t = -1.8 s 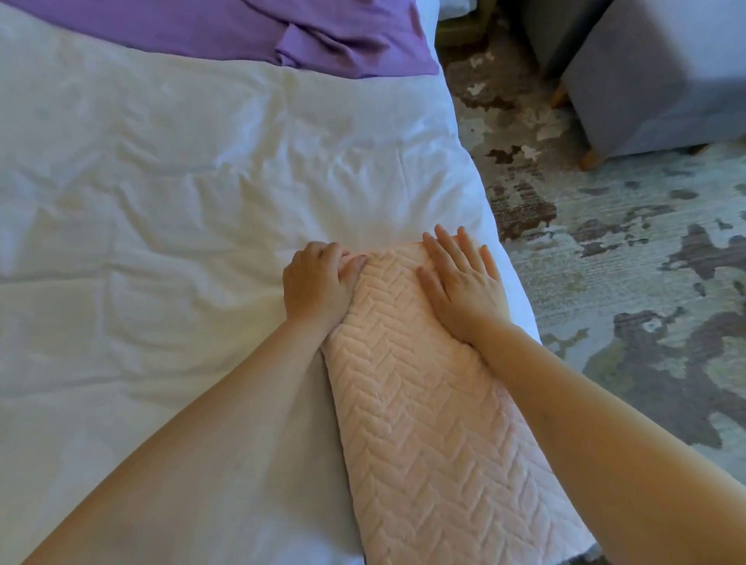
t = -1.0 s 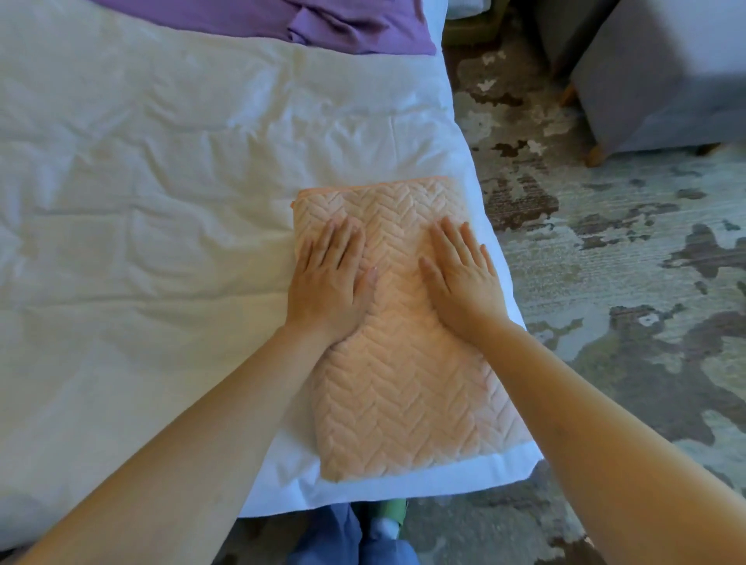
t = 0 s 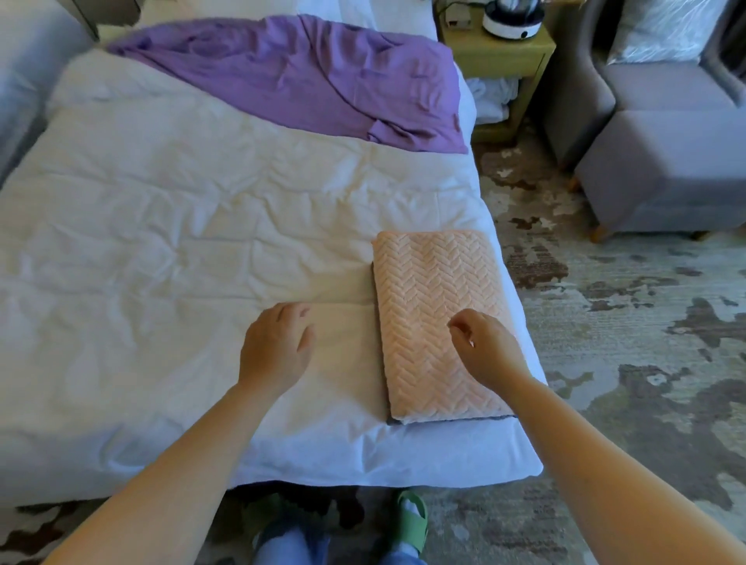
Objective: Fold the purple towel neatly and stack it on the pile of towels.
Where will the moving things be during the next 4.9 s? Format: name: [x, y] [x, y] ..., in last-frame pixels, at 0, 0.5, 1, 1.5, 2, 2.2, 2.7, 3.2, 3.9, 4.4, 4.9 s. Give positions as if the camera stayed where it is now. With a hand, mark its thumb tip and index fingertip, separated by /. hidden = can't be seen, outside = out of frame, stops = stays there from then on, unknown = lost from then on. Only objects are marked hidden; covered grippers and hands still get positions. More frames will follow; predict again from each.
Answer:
purple towel with yellow band: [321, 76] [321, 76] [321, 76] [321, 76] [359, 118] [353, 117] [293, 82] [228, 88] [233, 140] [246, 152] [246, 109]
left hand: [309, 328]/[304, 313] [179, 253]/[180, 239] [238, 198]/[234, 180] [292, 173]/[290, 164] [291, 174]/[290, 167] [291, 175]/[290, 169] [258, 114]/[259, 114] [55, 9]/[64, 40] outside outside outside
right hand: [454, 327]/[448, 325] [302, 269]/[298, 272] [313, 203]/[317, 203] [350, 163]/[364, 157] [375, 142]/[380, 141] [358, 154]/[363, 158] [282, 97]/[287, 118] outside outside outside outside

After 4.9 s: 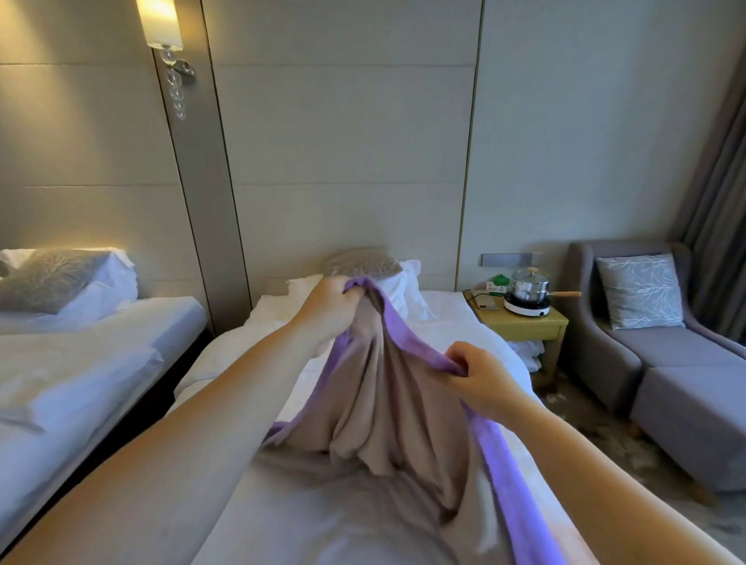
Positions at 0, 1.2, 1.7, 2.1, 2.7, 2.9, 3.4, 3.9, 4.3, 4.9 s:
purple towel with yellow band: [390, 402] [324, 406] [346, 422] [362, 384] [366, 417] [356, 422] [332, 393] [345, 420] [327, 393] [336, 396]
left hand: [354, 287]/[373, 293] [300, 213]/[306, 239] [323, 249]/[343, 244] [269, 191]/[281, 176] [356, 297]/[362, 310] [346, 274]/[360, 282] [250, 257]/[269, 249] [353, 318]/[355, 335] [338, 248]/[342, 256] [309, 278]/[307, 278]
right hand: [432, 372]/[453, 374] [354, 319]/[345, 309] [320, 349]/[337, 345] [365, 291]/[367, 303] [366, 288]/[366, 297] [369, 340]/[368, 332] [373, 331]/[370, 339] [357, 336]/[358, 341] [367, 392]/[376, 386] [388, 287]/[384, 296]

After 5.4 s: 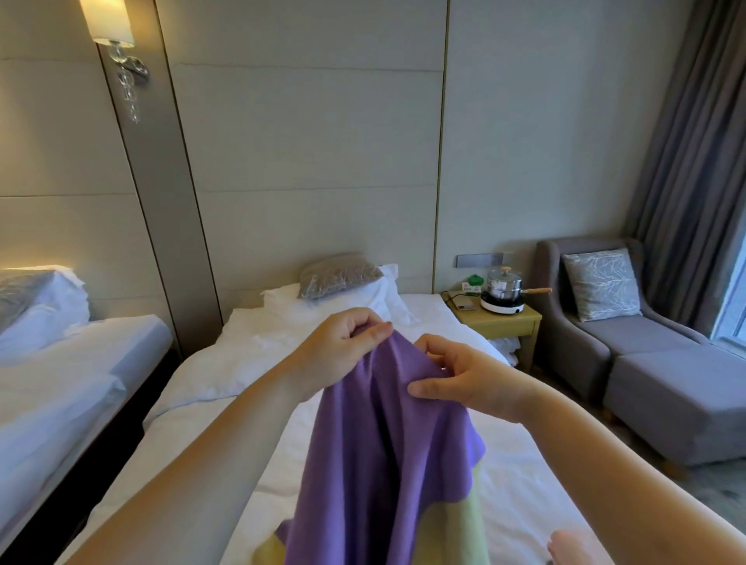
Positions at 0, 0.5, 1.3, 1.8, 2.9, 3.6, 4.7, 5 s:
purple towel with yellow band: [379, 460] [359, 457] [350, 457] [368, 496] [354, 504] [347, 530] [315, 505] [314, 470]
left hand: [393, 324]/[389, 343] [364, 338]/[363, 337] [372, 301]/[379, 298] [383, 364]/[388, 355] [345, 346]/[354, 350] [354, 399]/[360, 390] [322, 307]/[311, 312] [267, 272]/[259, 278]
right hand: [407, 387]/[407, 370] [430, 373]/[426, 372] [396, 405]/[397, 411] [393, 375]/[392, 384] [376, 404]/[354, 406] [386, 413]/[386, 415] [359, 419]/[352, 412] [416, 356]/[390, 349]

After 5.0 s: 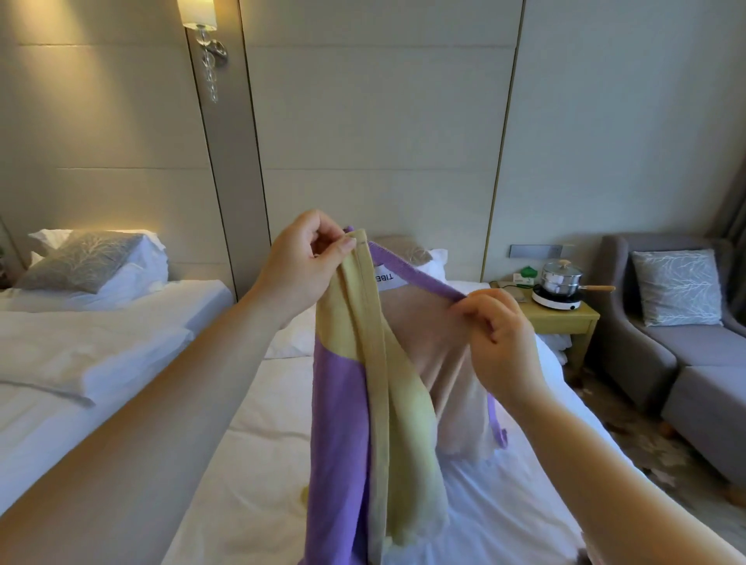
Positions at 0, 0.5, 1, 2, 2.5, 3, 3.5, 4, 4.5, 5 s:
purple towel with yellow band: [379, 408] [365, 424] [337, 412] [384, 450] [379, 394] [366, 417] [402, 463] [396, 419] [407, 477] [409, 453]
left hand: [349, 237]/[344, 241] [370, 228]/[363, 234] [273, 227]/[264, 237] [438, 329]/[420, 335] [402, 212]/[391, 223] [308, 277]/[300, 272] [435, 351]/[412, 372] [378, 239]/[376, 252] [435, 339]/[445, 353] [407, 285]/[404, 301]
right hand: [474, 325]/[451, 316] [375, 386]/[385, 387] [429, 360]/[427, 369] [441, 377]/[434, 371] [402, 370]/[408, 372] [448, 304]/[445, 312] [429, 342]/[432, 359] [440, 386]/[446, 391] [428, 334]/[429, 353] [453, 403]/[468, 411]

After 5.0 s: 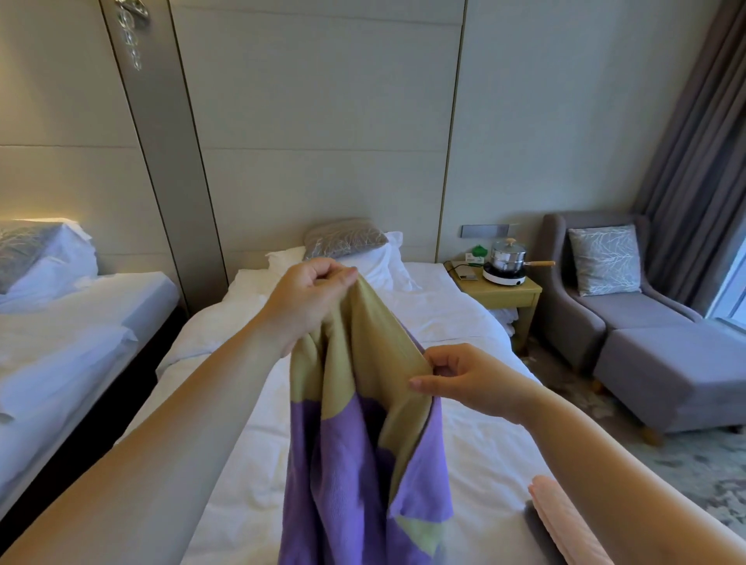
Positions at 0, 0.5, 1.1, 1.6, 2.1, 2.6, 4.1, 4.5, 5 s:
purple towel with yellow band: [364, 437] [354, 456] [362, 445] [354, 433] [355, 414] [346, 432] [326, 557] outside [330, 478]
left hand: [355, 267]/[353, 283] [375, 336]/[381, 317] [365, 300]/[356, 322] [325, 284]/[330, 295] [322, 273]/[326, 285] [367, 319]/[353, 311] [233, 507]/[240, 516] outside [307, 405]/[306, 398]
right hand: [406, 383]/[421, 389] [400, 347]/[405, 363] [421, 396]/[441, 392] [439, 378]/[462, 375] [441, 362]/[451, 361] [397, 393]/[390, 389] [409, 481]/[414, 486] outside [349, 404]/[350, 405]

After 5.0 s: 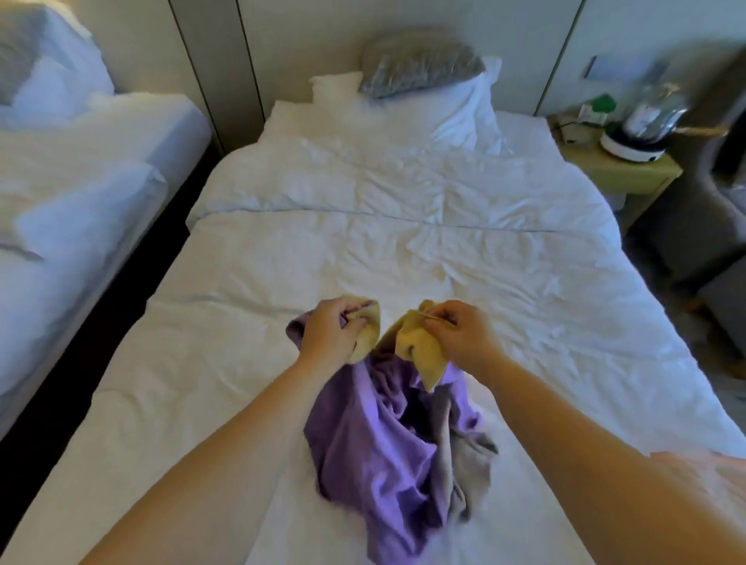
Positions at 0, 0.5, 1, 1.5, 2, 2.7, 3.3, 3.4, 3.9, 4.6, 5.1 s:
purple towel with yellow band: [390, 419] [410, 136] [396, 299] [416, 373] [429, 461] [439, 499] [362, 413] [343, 394] [406, 323] [383, 464] [367, 534]
left hand: [362, 316]/[361, 304] [360, 34]/[354, 24] [368, 217]/[373, 208] [471, 311]/[450, 268] [488, 333]/[520, 280] [485, 319]/[504, 300] unknown
right hand: [424, 324]/[425, 326] [521, 63]/[527, 73] [476, 245]/[474, 225] [491, 281]/[455, 252] [508, 269]/[491, 276] [491, 322]/[492, 320] outside/[549, 78] [426, 153]/[484, 192] outside [658, 323]/[631, 312] [549, 475]/[588, 487]

